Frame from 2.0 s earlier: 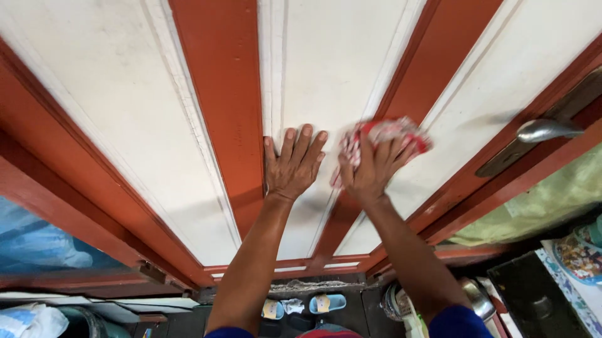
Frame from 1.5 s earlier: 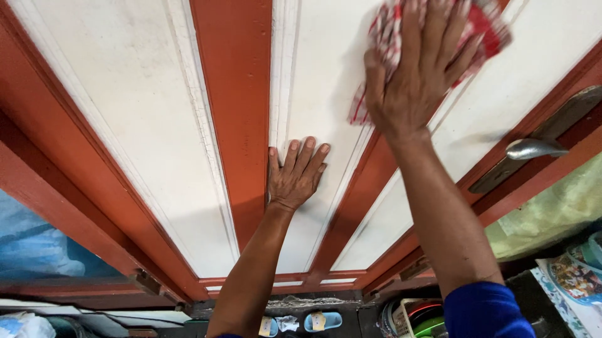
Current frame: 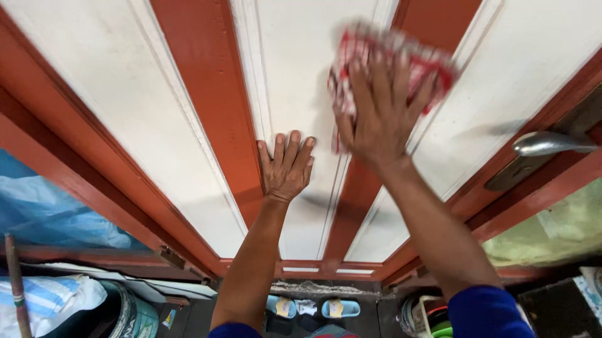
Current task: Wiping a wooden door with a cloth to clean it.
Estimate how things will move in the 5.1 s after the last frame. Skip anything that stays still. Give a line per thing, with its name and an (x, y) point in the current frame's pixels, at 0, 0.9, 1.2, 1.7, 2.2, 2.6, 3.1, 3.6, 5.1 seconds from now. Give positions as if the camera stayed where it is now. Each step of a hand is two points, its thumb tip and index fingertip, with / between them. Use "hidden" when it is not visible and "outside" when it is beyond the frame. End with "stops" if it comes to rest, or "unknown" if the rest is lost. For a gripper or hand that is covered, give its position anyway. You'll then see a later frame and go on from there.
red and white checkered cloth: (388, 77) (360, 135) (348, 188) (354, 149) (393, 6) (371, 79) (342, 166) (328, 166) (341, 120)
left hand: (310, 156)/(311, 137) (294, 157)/(294, 138) (295, 159)/(297, 142) (296, 154)/(295, 138) (296, 151)/(296, 134) (292, 154)/(293, 139) (287, 157)/(286, 139) (285, 151)/(283, 137) (266, 152)/(259, 130)
right hand: (341, 100)/(360, 63) (322, 139)/(340, 116) (315, 193)/(331, 179) (315, 156)/(336, 134) (335, 13)/outside (323, 91)/(353, 53) (306, 173)/(327, 155) (297, 177)/(309, 159) (303, 133)/(327, 101)

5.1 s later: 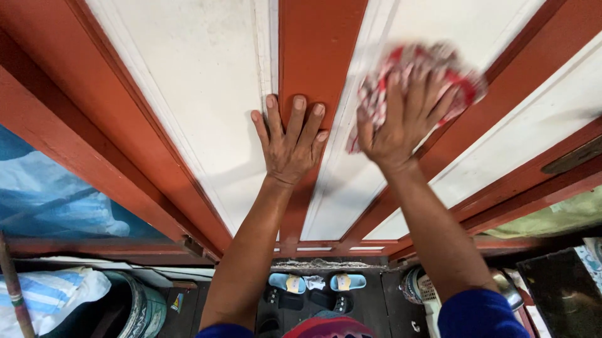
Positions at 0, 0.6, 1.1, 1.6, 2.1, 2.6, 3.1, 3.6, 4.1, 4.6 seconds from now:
red and white checkered cloth: (417, 91) (380, 147) (430, 18) outside (390, 90) (353, 157) (361, 97) outside (375, 44) (346, 147)
left hand: (323, 130)/(319, 105) (325, 125)/(324, 101) (322, 125)/(320, 101) (324, 129)/(324, 108) (315, 131)/(320, 108) (285, 127)/(279, 101) (290, 121)/(287, 93) (303, 122)/(301, 97) (297, 122)/(297, 99) (287, 121)/(280, 98)
right hand: (368, 107)/(398, 69) (343, 160)/(358, 138) (365, 45)/outside outside (342, 108)/(366, 74) (327, 171)/(337, 150) (317, 108)/(337, 77) outside (332, 54)/(362, 10) (310, 156)/(333, 137)

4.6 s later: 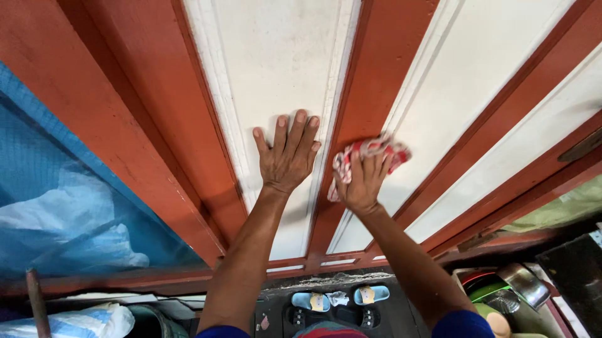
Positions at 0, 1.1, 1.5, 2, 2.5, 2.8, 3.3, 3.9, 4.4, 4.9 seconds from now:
red and white checkered cloth: (370, 160) outside (401, 40) (361, 152) (371, 118) (394, 29) outside (351, 120) (339, 143) (350, 22)
left hand: (317, 139)/(314, 118) (305, 127)/(313, 111) (298, 128)/(290, 103) (301, 126)/(294, 100) (300, 126)/(292, 100) (299, 126)/(292, 101) (298, 127)/(293, 101) (294, 126)/(289, 103) (279, 123)/(272, 102) (277, 124)/(270, 102)
right hand: (335, 171)/(357, 151) outside (359, 51)/(387, 7) (328, 163)/(345, 145) (329, 134)/(343, 105) (338, 53)/(357, 6) outside (311, 138)/(329, 110) (311, 162)/(314, 143) (294, 51)/outside

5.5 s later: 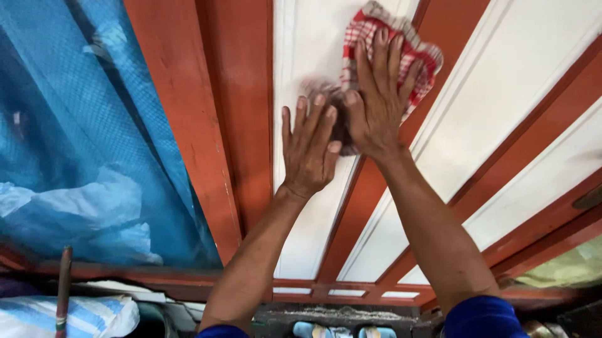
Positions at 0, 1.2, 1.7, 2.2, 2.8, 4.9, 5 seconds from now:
red and white checkered cloth: (384, 73) (332, 87) (327, 64) (319, 116) (312, 165) hidden (289, 195)
left hand: (335, 139)/(332, 108) (346, 85)/(345, 66) (348, 30)/(339, 34) unknown
right hand: (347, 87)/(364, 43) (384, 131)/(402, 104) (380, 131)/(390, 103) (409, 139)/(423, 108) (410, 139)/(422, 107) (343, 213)/(350, 198) (342, 214)/(349, 200)

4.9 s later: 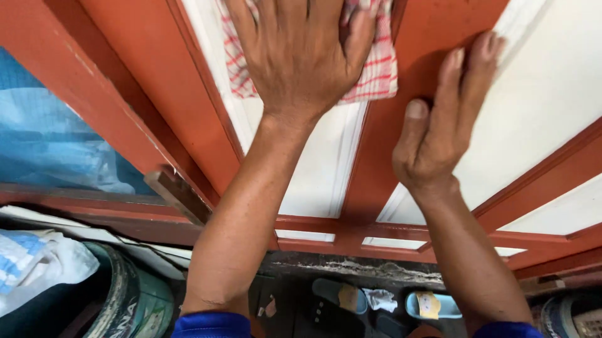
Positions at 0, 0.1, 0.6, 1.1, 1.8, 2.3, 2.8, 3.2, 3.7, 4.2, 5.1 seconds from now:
red and white checkered cloth: hidden (312, 48) (320, 140) (329, 124) (351, 42) (334, 173) (328, 209) (341, 147) (348, 2) (331, 154) (315, 166)
right hand: (426, 100)/(459, 51) (421, 102)/(452, 59) (429, 85)/(455, 43) (442, 72)/(467, 26) (460, 84)/(496, 34) (461, 92)/(484, 65) (472, 95)/(485, 73) (472, 80)/(518, 34) (461, 82)/(497, 42) (463, 96)/(503, 57) (467, 77)/(518, 28)

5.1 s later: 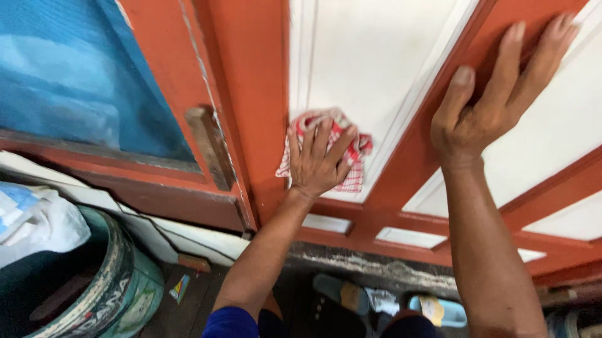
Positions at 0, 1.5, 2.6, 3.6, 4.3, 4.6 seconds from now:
red and white checkered cloth: (324, 150) (311, 191) (352, 31) (320, 182) (346, 184) (371, 136)
left hand: (347, 153)/(353, 130) (329, 196)/(334, 179) (394, 36)/outside (336, 185)/(344, 166) (365, 191)/(371, 171) (394, 143)/(404, 110)

